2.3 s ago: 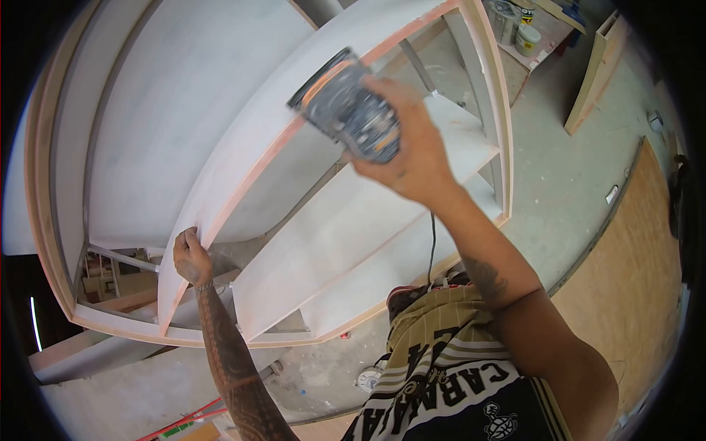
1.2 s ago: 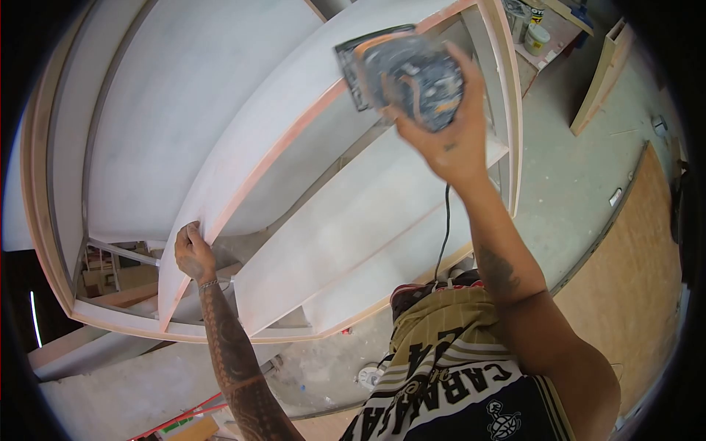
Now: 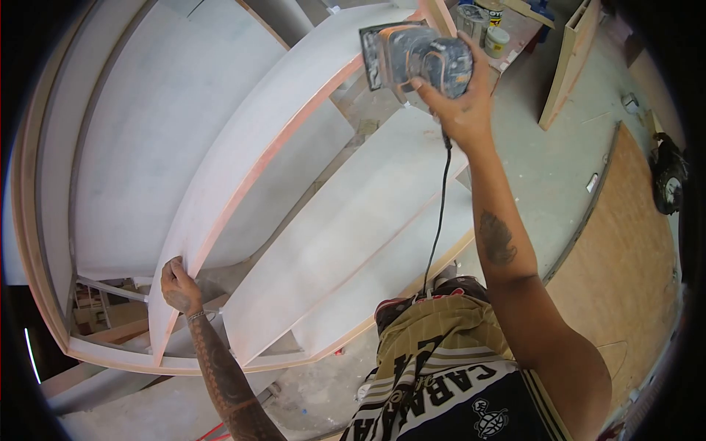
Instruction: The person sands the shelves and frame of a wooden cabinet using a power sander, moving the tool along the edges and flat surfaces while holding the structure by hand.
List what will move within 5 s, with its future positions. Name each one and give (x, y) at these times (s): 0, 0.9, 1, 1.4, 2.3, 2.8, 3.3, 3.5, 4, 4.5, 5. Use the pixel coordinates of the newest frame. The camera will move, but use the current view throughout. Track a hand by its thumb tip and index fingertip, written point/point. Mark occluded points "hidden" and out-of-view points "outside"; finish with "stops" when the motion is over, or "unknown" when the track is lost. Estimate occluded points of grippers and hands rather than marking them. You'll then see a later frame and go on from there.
gray and orange power sander: (417, 62) (313, 142) (348, 102) (395, 61) (289, 160) (351, 84) (355, 91) (279, 169) (352, 86) (412, 45) (425, 38)
black power cord: (440, 220) (449, 231) (450, 232) (454, 238) (413, 289) (427, 240) (423, 242) (403, 288) (436, 239) (459, 207) (463, 204)
right hand: (413, 84)/(454, 38) (311, 207)/(312, 132) (332, 164)/(359, 85) (379, 93)/(437, 43) (300, 216)/(300, 144) (351, 126)/(382, 52) (357, 128)/(392, 54) (301, 219)/(286, 153) (368, 130)/(378, 55) (422, 69)/(442, 10) (432, 68)/(454, 9)

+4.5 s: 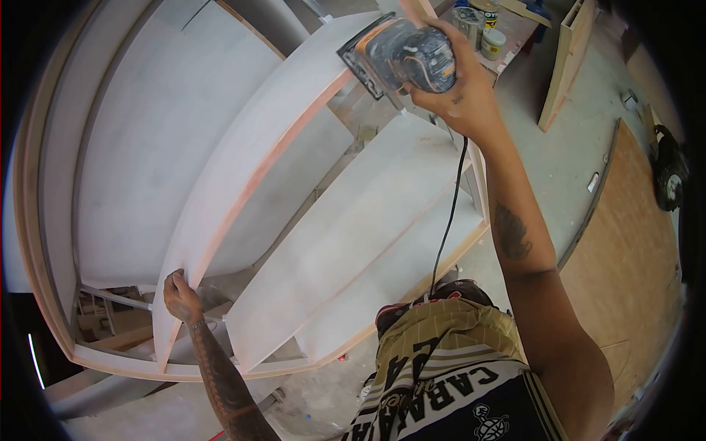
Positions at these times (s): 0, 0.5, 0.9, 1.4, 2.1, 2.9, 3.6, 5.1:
gray and orange power sander: (400, 57) (414, 49) (377, 82) (417, 44) (396, 65) (397, 59) (420, 51) (383, 88)
black power cord: (450, 220) (455, 217) (448, 229) (458, 207) (454, 218) (455, 210) (460, 207) (446, 251)
right hand: (411, 82)/(430, 19) (422, 80)/(443, 17) (395, 120)/(402, 50) (425, 72)/(446, 13) (411, 101)/(421, 35) (410, 97)/(423, 31) (420, 81)/(453, 30) (384, 121)/(419, 62)

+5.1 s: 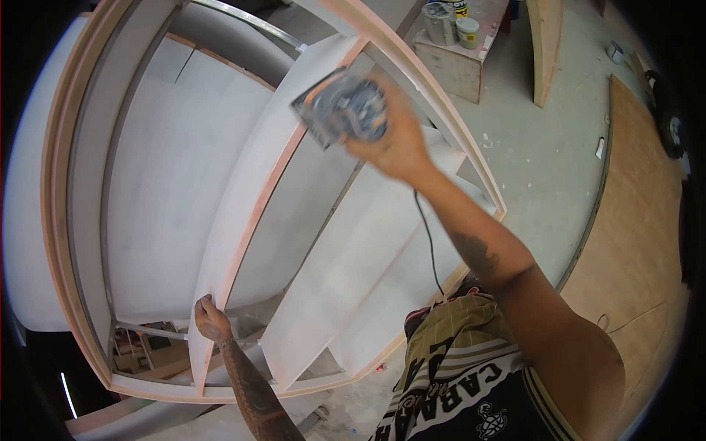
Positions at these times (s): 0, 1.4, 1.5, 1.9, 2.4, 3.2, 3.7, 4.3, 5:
gray and orange power sander: (342, 108) (372, 98) (375, 89) (385, 78) (358, 118) (284, 241) (350, 131) (279, 195) (366, 58)
black power cord: (430, 243) (396, 245) (399, 239) (400, 234) (381, 260) (336, 321) (404, 260) (426, 241) (455, 214)
right hand: (351, 137)/(367, 76) (396, 118)/(381, 103) (402, 109)/(387, 93) (407, 98)/(394, 80) (381, 141)/(366, 121) (311, 263)/(292, 244) (367, 152)/(374, 121) (300, 232)/(285, 173) (379, 82)/(383, 25)

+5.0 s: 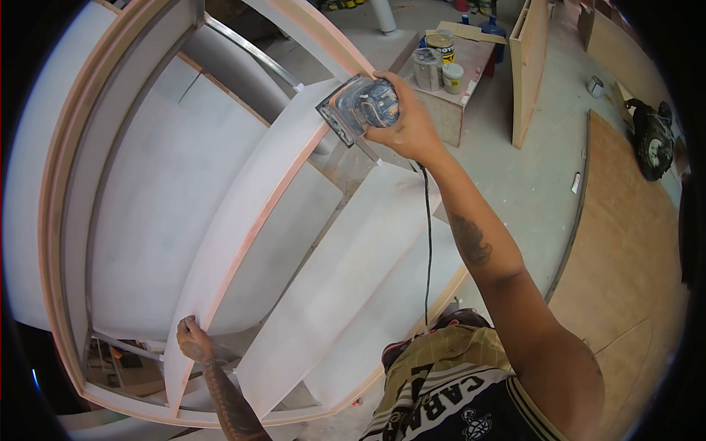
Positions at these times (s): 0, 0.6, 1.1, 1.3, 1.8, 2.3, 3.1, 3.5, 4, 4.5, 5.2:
gray and orange power sander: (360, 108) (346, 90) (368, 111) (384, 126) (376, 115) (338, 74) (391, 130) (378, 119) (377, 116) (356, 73) (307, 56)
black power cord: (429, 248) (424, 231) (412, 240) (420, 242) (423, 234) (412, 213) (423, 232) (413, 219) (397, 256) (413, 247) (428, 236)
right hand: (368, 129)/(377, 79) (363, 112)/(359, 57) (382, 133)/(385, 82) (398, 148)/(402, 100) (391, 134)/(393, 84) (354, 86)/(356, 31) (406, 153)/(407, 104) (393, 138)/(395, 89) (384, 126)/(397, 85) (364, 82)/(372, 47) (314, 68)/(319, 14)

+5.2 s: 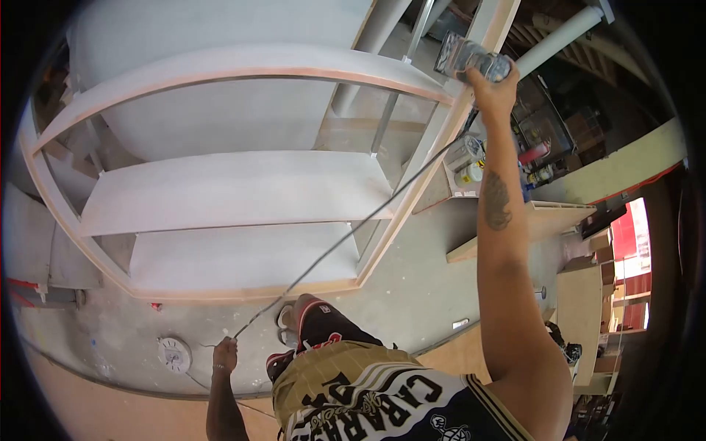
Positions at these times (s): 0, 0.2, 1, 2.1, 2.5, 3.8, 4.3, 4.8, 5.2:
gray and orange power sander: (472, 61) (462, 83) (429, 164) (451, 133) (449, 139) (448, 148) (481, 86) (487, 24) (484, 57)
black power cord: (353, 232) (348, 244) (344, 258) (326, 253) (321, 249) (320, 254) (327, 230) (342, 188) (341, 213)
left hand: (240, 340)/(239, 345) (242, 364)/(247, 371) (279, 327)/(292, 342) (265, 302)/(272, 312) (264, 301)/(271, 311) (266, 298)/(272, 307) (269, 303)/(274, 310) stops
right hand: (469, 68)/(505, 60) (459, 93)/(494, 83) (420, 183)/(450, 166) (437, 155)/(468, 136) (435, 160)/(466, 140) (436, 169)/(466, 148) (471, 99)/(500, 84) (503, 31)/(531, 26) (480, 66)/(509, 56)

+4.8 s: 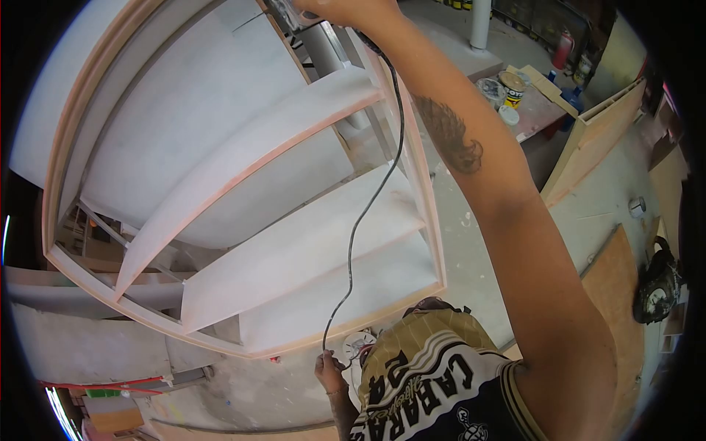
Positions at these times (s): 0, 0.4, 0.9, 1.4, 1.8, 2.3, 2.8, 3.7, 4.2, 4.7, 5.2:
gray and orange power sander: (291, 11) (331, 41) (354, 79) (366, 107) (363, 98) (349, 65) (358, 86) outside (348, 65) (370, 115) (367, 60)
black power cord: (355, 226) (367, 249) (367, 256) (370, 273) (369, 262) (368, 247) (378, 265) (381, 194) (399, 228) (404, 244) (455, 139)
right hand: outside (334, 57)/(360, 5) (358, 101)/(374, 45) (371, 134)/(389, 83) (367, 124)/(385, 72) (350, 85)/(371, 35) (364, 110)/(383, 57) outside (355, 82)/(378, 28) (377, 142)/(399, 92) (389, 103)/(389, 40)

